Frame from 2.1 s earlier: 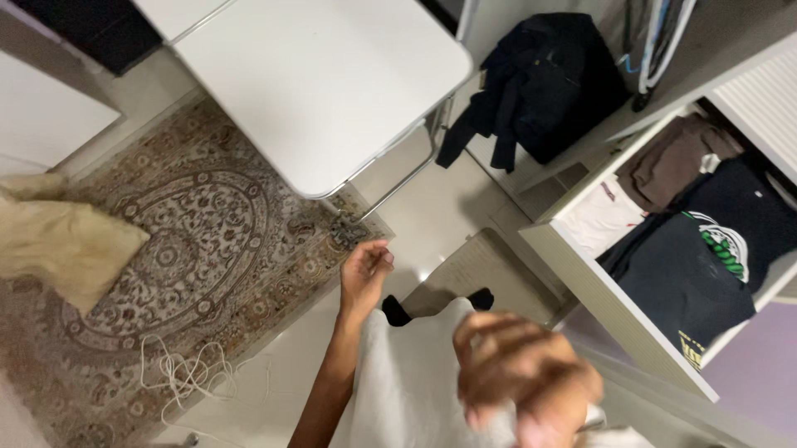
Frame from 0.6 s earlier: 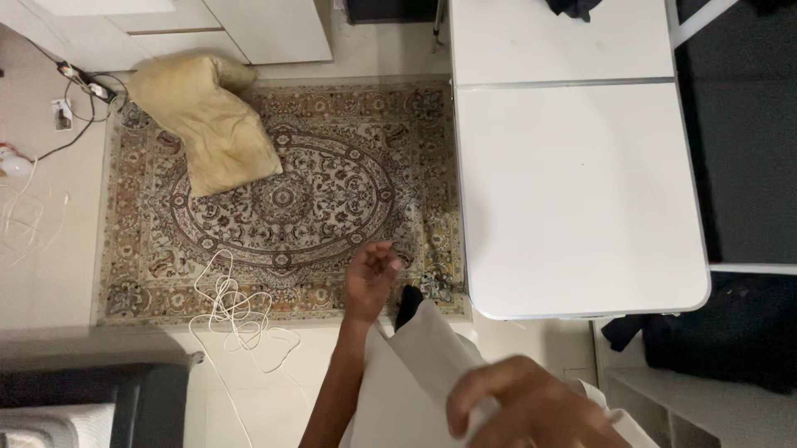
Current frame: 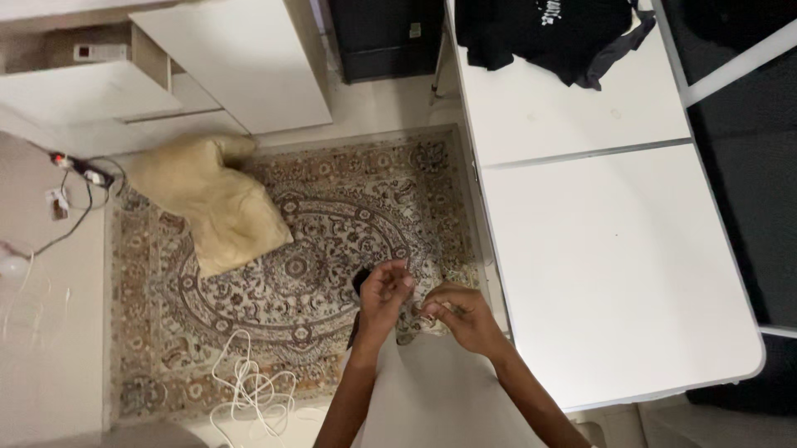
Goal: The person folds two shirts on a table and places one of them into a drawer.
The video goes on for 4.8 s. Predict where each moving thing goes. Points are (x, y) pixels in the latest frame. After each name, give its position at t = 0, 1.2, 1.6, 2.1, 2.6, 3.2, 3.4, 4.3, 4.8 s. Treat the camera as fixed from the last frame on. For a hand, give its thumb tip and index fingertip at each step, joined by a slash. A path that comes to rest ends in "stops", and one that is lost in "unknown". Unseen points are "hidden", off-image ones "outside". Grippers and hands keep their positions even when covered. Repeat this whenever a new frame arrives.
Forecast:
black "Sweet Memories 2016" T-shirt: (545, 25) (545, 25) (545, 25) (545, 25) outside outside outside outside outside
left hand: (409, 279)/(406, 265) (404, 51)/(406, 41) outside outside outside outside outside outside outside
right hand: (426, 312)/(424, 311) (472, 55)/(473, 56) outside outside outside outside outside (488, 63)/(493, 58) (478, 121)/(480, 123)

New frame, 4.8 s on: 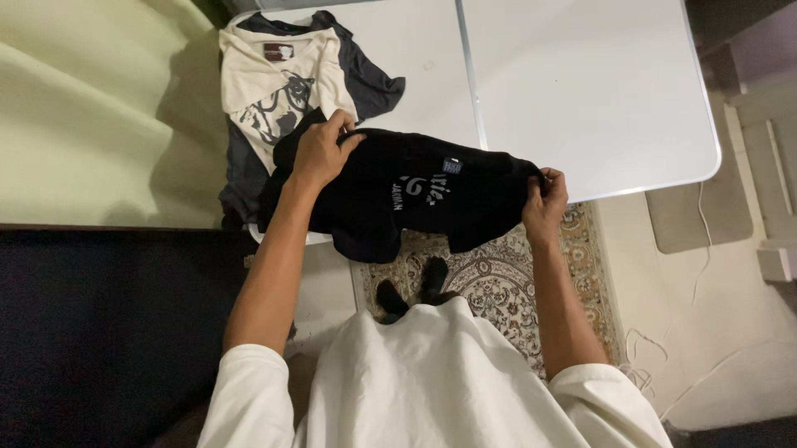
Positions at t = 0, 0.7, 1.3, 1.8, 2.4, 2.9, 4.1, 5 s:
black "Sweet Memories 2016" T-shirt: (405, 193) (483, 209) (576, 198) (595, 181) (584, 125) (584, 110) stops
left hand: (362, 137)/(346, 131) (495, 125)/(476, 123) (579, 116)/(554, 122) (583, 75)/(560, 87) (532, 9)/(513, 22) (552, 32)/(535, 15) (559, 60)/(538, 43) (485, 79)/(476, 82)
right hand: (534, 175)/(537, 174) (638, 203)/(643, 205) (740, 184)/(737, 180) (760, 109)/(756, 109) outside (669, 16)/outside (633, 35)/(637, 12) (603, 48)/(607, 29)

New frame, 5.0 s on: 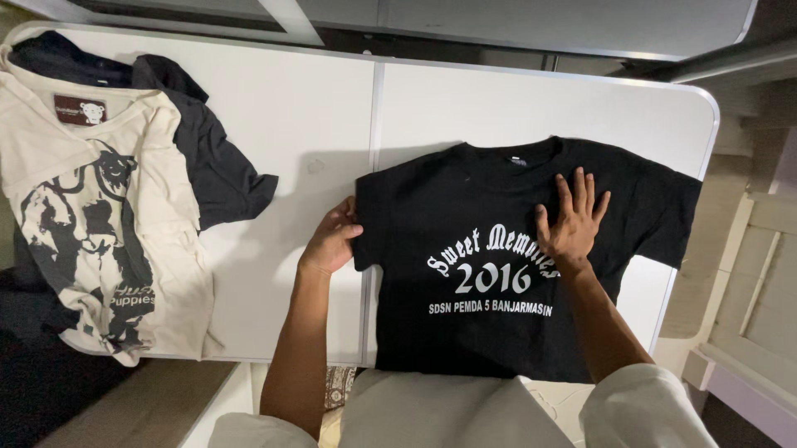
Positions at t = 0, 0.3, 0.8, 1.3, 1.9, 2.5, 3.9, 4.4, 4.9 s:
black "Sweet Memories 2016" T-shirt: (494, 268) (495, 270) (496, 269) (492, 265) (492, 268) (501, 246) (504, 248) (499, 241) (500, 277)
left hand: (361, 226)/(361, 210) (396, 219)/(400, 204) (333, 181)/(315, 191) (318, 202)/(304, 196) (342, 195)/(324, 177) (453, 173)/(426, 135) (380, 368)/(355, 364) (392, 368)/(367, 366) (374, 408)/(369, 402)
right hand: (539, 205)/(560, 176) (540, 205)/(560, 177) (541, 206)/(561, 177) (539, 206)/(560, 177) (554, 208)/(579, 179) (611, 171)/(649, 138) (613, 379)/(656, 380) (582, 401)/(616, 395) (629, 422)/(626, 413)

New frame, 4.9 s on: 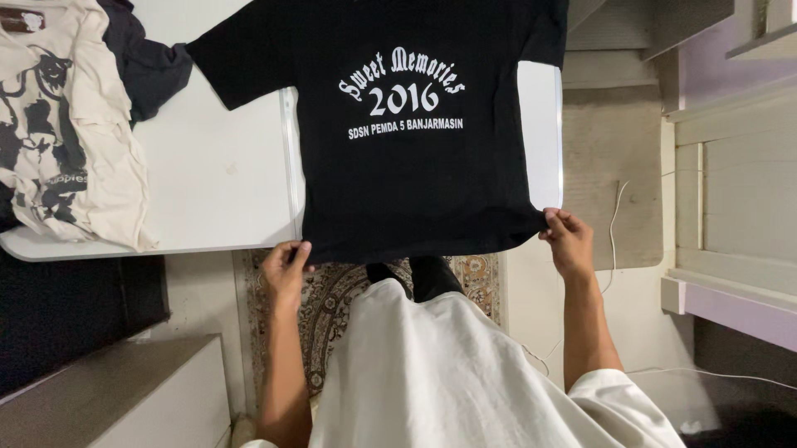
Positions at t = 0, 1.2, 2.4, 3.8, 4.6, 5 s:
black "Sweet Memories 2016" T-shirt: (406, 112) (408, 89) (400, 96) (400, 98) (406, 91) (405, 110)
left hand: (307, 245)/(302, 244) (313, 145)/(295, 140) (302, 130)/(295, 137) (333, 165)/(316, 138) (287, 170)/(283, 164) (309, 267)/(307, 255)
right hand: (549, 214)/(547, 211) (525, 117)/(542, 106) (532, 109)/(533, 115) (479, 143)/(485, 117) (550, 153)/(553, 144) (536, 249)/(538, 241)

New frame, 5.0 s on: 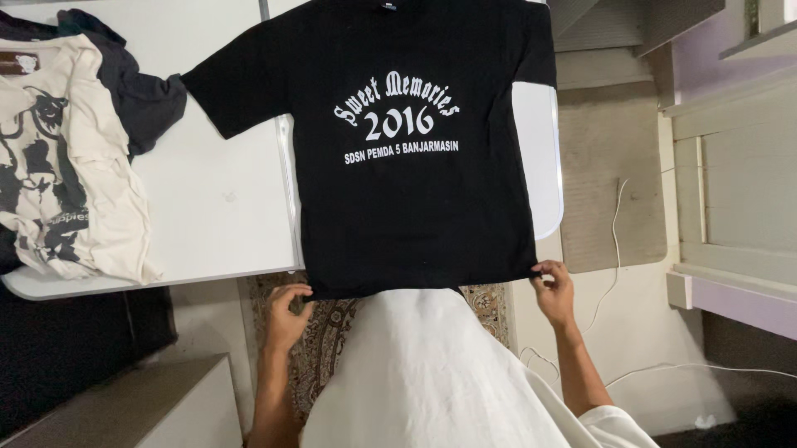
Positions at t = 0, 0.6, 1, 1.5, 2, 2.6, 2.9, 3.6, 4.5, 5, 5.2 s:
black "Sweet Memories 2016" T-shirt: (402, 139) (407, 125) (401, 125) (397, 116) (385, 162) (382, 167) (387, 127) (379, 85) (399, 103) (401, 125) (389, 135)
left hand: (311, 301)/(309, 290) (401, 253)/(389, 234) (413, 254)/(394, 234) (337, 209)/(319, 194) (299, 171)/(288, 152) (265, 122)/(250, 104) (271, 90)/(247, 66) (356, 128)/(337, 100) (463, 176)/(460, 161) (463, 194)/(459, 185) (443, 216)/(439, 214)
right hand: (535, 274)/(537, 267) (466, 163)/(467, 145) (402, 76)/(395, 47) (442, 77)/(440, 50) (443, 177)/(463, 155) (452, 112)/(462, 86) (457, 62)/(469, 36) (386, 119)/(387, 89) (508, 196)/(523, 190) (501, 186)/(501, 168) (526, 114)/(525, 78)

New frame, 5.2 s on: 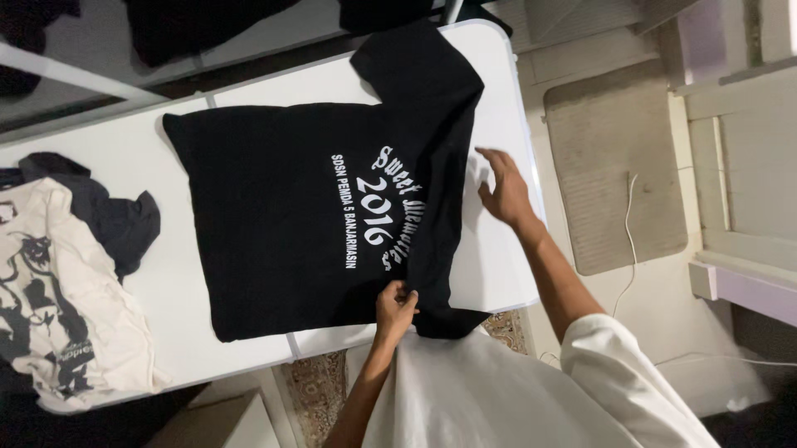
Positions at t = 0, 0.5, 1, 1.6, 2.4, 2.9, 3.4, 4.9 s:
black "Sweet Memories 2016" T-shirt: (351, 212) (336, 227) (314, 317) (357, 421) outside outside (325, 372) (323, 265)
left hand: (416, 291)/(413, 287) (375, 312)/(377, 307) (291, 411)/(293, 404) outside outside outside (144, 367)/(162, 339) (299, 311)/(290, 298)
right hand: (486, 186)/(478, 152) (480, 177)/(479, 172) (481, 340)/(485, 333) (501, 433)/(501, 431) outside (507, 423)/(519, 411) (456, 273)/(473, 263) (360, 297)/(370, 281)

